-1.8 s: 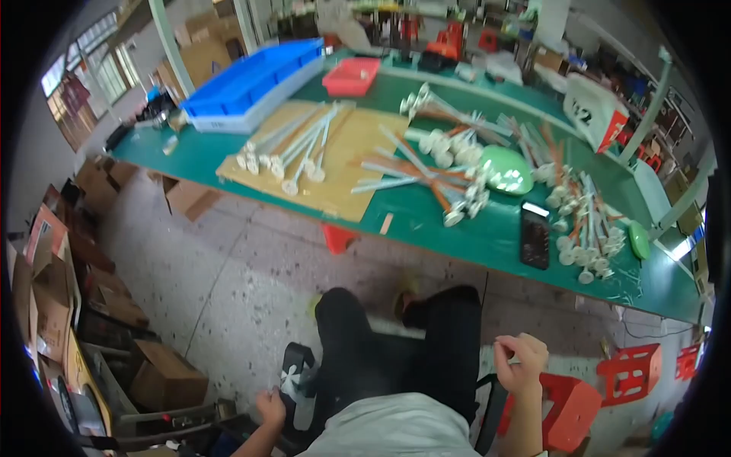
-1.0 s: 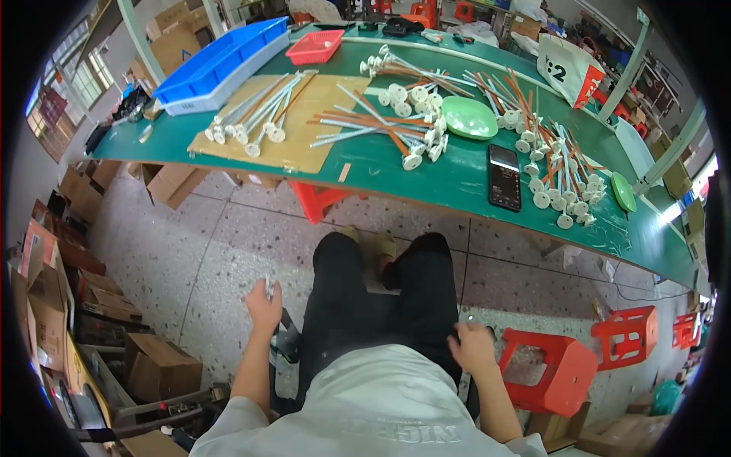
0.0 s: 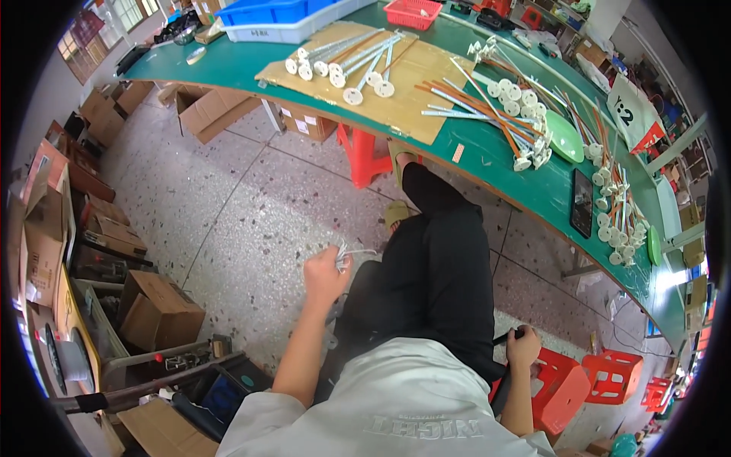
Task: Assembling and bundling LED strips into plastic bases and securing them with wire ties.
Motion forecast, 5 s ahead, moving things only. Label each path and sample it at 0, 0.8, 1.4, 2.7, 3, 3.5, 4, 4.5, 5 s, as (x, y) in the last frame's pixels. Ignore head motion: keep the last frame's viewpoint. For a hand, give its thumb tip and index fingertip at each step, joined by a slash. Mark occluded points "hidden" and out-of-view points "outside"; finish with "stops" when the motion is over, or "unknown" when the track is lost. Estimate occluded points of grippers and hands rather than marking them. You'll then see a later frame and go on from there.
bunch of white wire ties: (344, 256) (337, 242) (488, 146) (486, 149) (494, 151) stops
bundle of orange and white LED strips: (493, 119) (493, 119) (493, 119) (509, 100) (550, 104) (517, 199) (449, 322) (456, 318) (476, 325)
left hand: (348, 256)/(337, 259) (339, 235)/(337, 239) (467, 154)/(464, 145) (482, 146)/(467, 131) (481, 138)/(470, 106) (557, 259)/(528, 163) (479, 329)/(473, 292) (512, 341)/(492, 296) (545, 326)/(511, 333)
right hand: (514, 331)/(521, 330) (506, 331)/(518, 324) (521, 245)/(527, 242) (509, 105)/(516, 97) (545, 94)/(556, 91) (518, 211)/(537, 184) (443, 345)/(451, 319) (438, 329)/(442, 311) (440, 345)/(444, 325)

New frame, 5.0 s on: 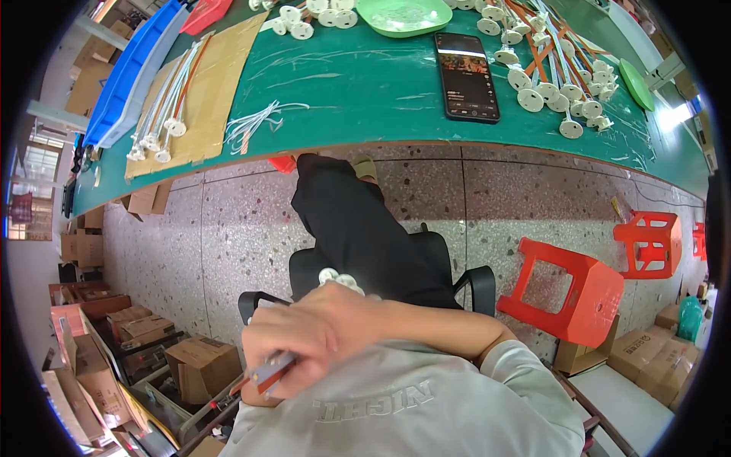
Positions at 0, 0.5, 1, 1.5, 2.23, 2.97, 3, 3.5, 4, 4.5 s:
bundle of orange and white LED strips: (295, 343) (346, 259) (372, 264) (282, 218) (336, 236) (328, 228) (327, 228) (344, 212) (329, 226) (320, 230)
left hand: (316, 367)/(312, 359) (323, 309)/(339, 174) (372, 327)/(396, 299) (281, 261)/(294, 239) (338, 277)/(357, 258) (322, 250)/(344, 259) (322, 248)/(345, 257) (337, 230)/(356, 244) (327, 251)/(347, 265) (320, 243)/(338, 252)
right hand: (305, 353)/(297, 334) (339, 290)/(337, 278) (319, 275)/(331, 262) (234, 232)/(246, 224) (288, 248)/(304, 241) (449, 115)/(481, 62) (448, 113)/(481, 57) (469, 102)/(472, 95) (314, 113)/(309, 100) (297, 109)/(301, 100)

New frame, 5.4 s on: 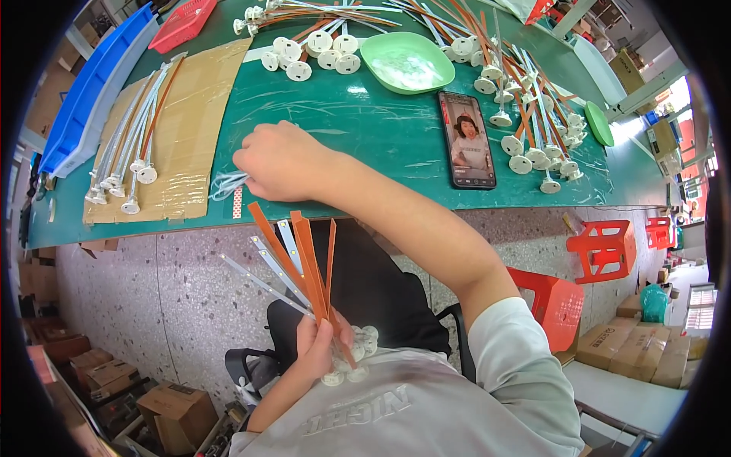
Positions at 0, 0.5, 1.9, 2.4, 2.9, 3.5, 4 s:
bunch of white wire ties: (231, 183) (242, 180) (257, 170) stops
bundle of orange and white LED strips: (318, 303) (313, 306) (321, 323) (328, 300) (338, 300) (331, 291) (347, 293)
single white wire tie: hidden hidden (324, 278) (350, 303) hidden hidden (358, 313)
left hand: (324, 319)/(338, 323) (320, 322)/(332, 325) (325, 337)/(327, 300) (339, 309)/(352, 305) (354, 328)/(363, 324) (358, 329)/(353, 315) (353, 307)/(372, 304)
right hand: (256, 179)/(258, 168) (263, 169)/(264, 166) (325, 264)/(320, 261) (365, 308)/(362, 300) (364, 344)/(345, 332) (355, 335)/(345, 323) (368, 314)/(370, 310)

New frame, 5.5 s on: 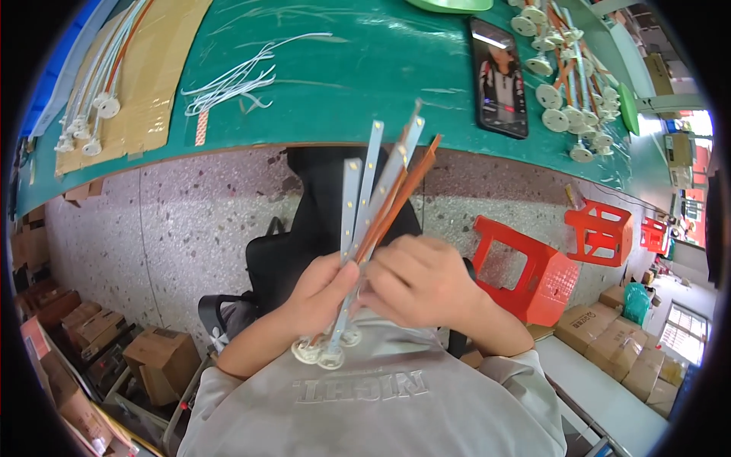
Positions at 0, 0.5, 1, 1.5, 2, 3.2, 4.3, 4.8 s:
bundle of orange and white LED strips: (360, 251) (359, 244) (357, 250) (357, 250) (355, 262) (331, 253) (332, 271) (291, 240)
single white wire tie: (359, 280) (345, 272) (353, 272) (348, 271) hidden hidden hidden (309, 265)
left hand: (354, 262)/(370, 280) (355, 266)/(356, 273) (357, 267)/(346, 275) (357, 269)/(341, 276) (350, 273)/(333, 268) (332, 271)/(318, 255) (338, 287)/(327, 263) (296, 253)/(315, 253)
right hand: (377, 286)/(384, 276) (357, 283)/(355, 278) (368, 269)/(366, 259) (379, 278)/(370, 264) (347, 285)/(340, 272) (333, 271)/(322, 263) (317, 282)/(311, 275) (316, 272)/(324, 254)

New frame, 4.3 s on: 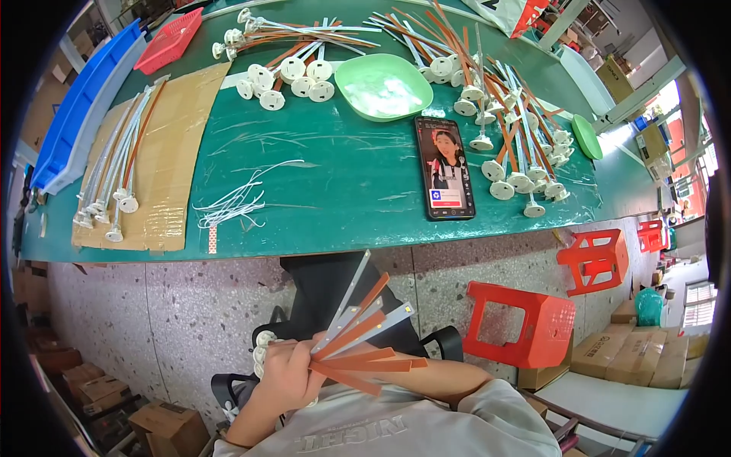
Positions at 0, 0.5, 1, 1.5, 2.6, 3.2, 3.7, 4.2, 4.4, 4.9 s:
bundle of orange and white LED strips: (326, 352) (289, 329) (295, 312) (299, 328) (315, 341) (304, 345) (262, 345) (258, 331) (237, 322) (171, 322)
left hand: (330, 363)/(319, 345) (293, 339)/(309, 338) (290, 325)/(313, 327) (303, 342)/(318, 339) (322, 357)/(311, 339) (319, 361)/(311, 324) (276, 347)/(278, 338) (278, 333)/(276, 330) (257, 315)/(254, 315) (189, 300)/(190, 299)
right hand: (315, 362)/(309, 356) (311, 353)/(316, 339) (314, 349)/(311, 342) (331, 367)/(323, 363) (317, 352)/(311, 364) (299, 356)/(317, 336) (352, 333)/(354, 311) (436, 336)/(446, 305) (428, 334)/(438, 318) (436, 331)/(444, 327)

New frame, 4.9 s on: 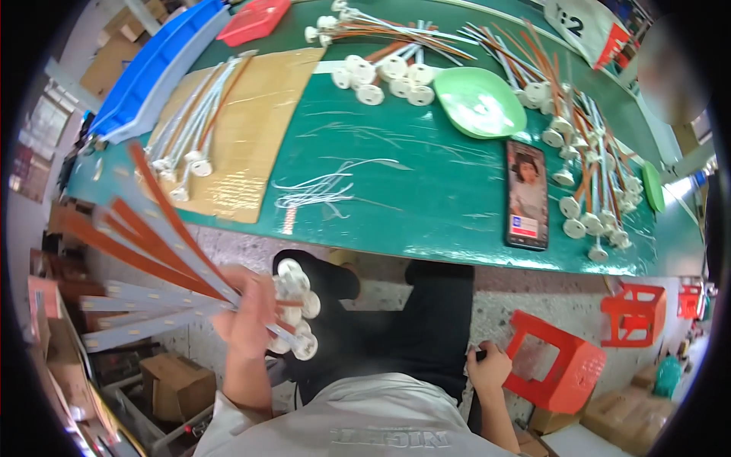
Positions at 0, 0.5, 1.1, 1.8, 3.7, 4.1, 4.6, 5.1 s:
bundle of orange and white LED strips: (223, 295) (215, 96) (239, 112) stops
bundle of mostly white LED strips: (194, 128) (194, 128) (194, 128) (178, 139) (141, 125) (128, 129) (137, 135) (204, 351)
left hand: (249, 279)/(251, 277) (231, 63)/(221, 56) (257, 64)/(230, 61) (202, 129)/(177, 101) (126, 78)/(126, 82) (103, 83)/(104, 89) (111, 89)/(111, 95) (150, 338)/(169, 364)
right hand: (475, 349)/(483, 347) (472, 345)/(480, 343) (470, 348)/(482, 343) (471, 346)/(482, 344) (470, 344)/(481, 343) (470, 342)/(480, 339) (468, 344)/(479, 340) (333, 362)/(341, 327)

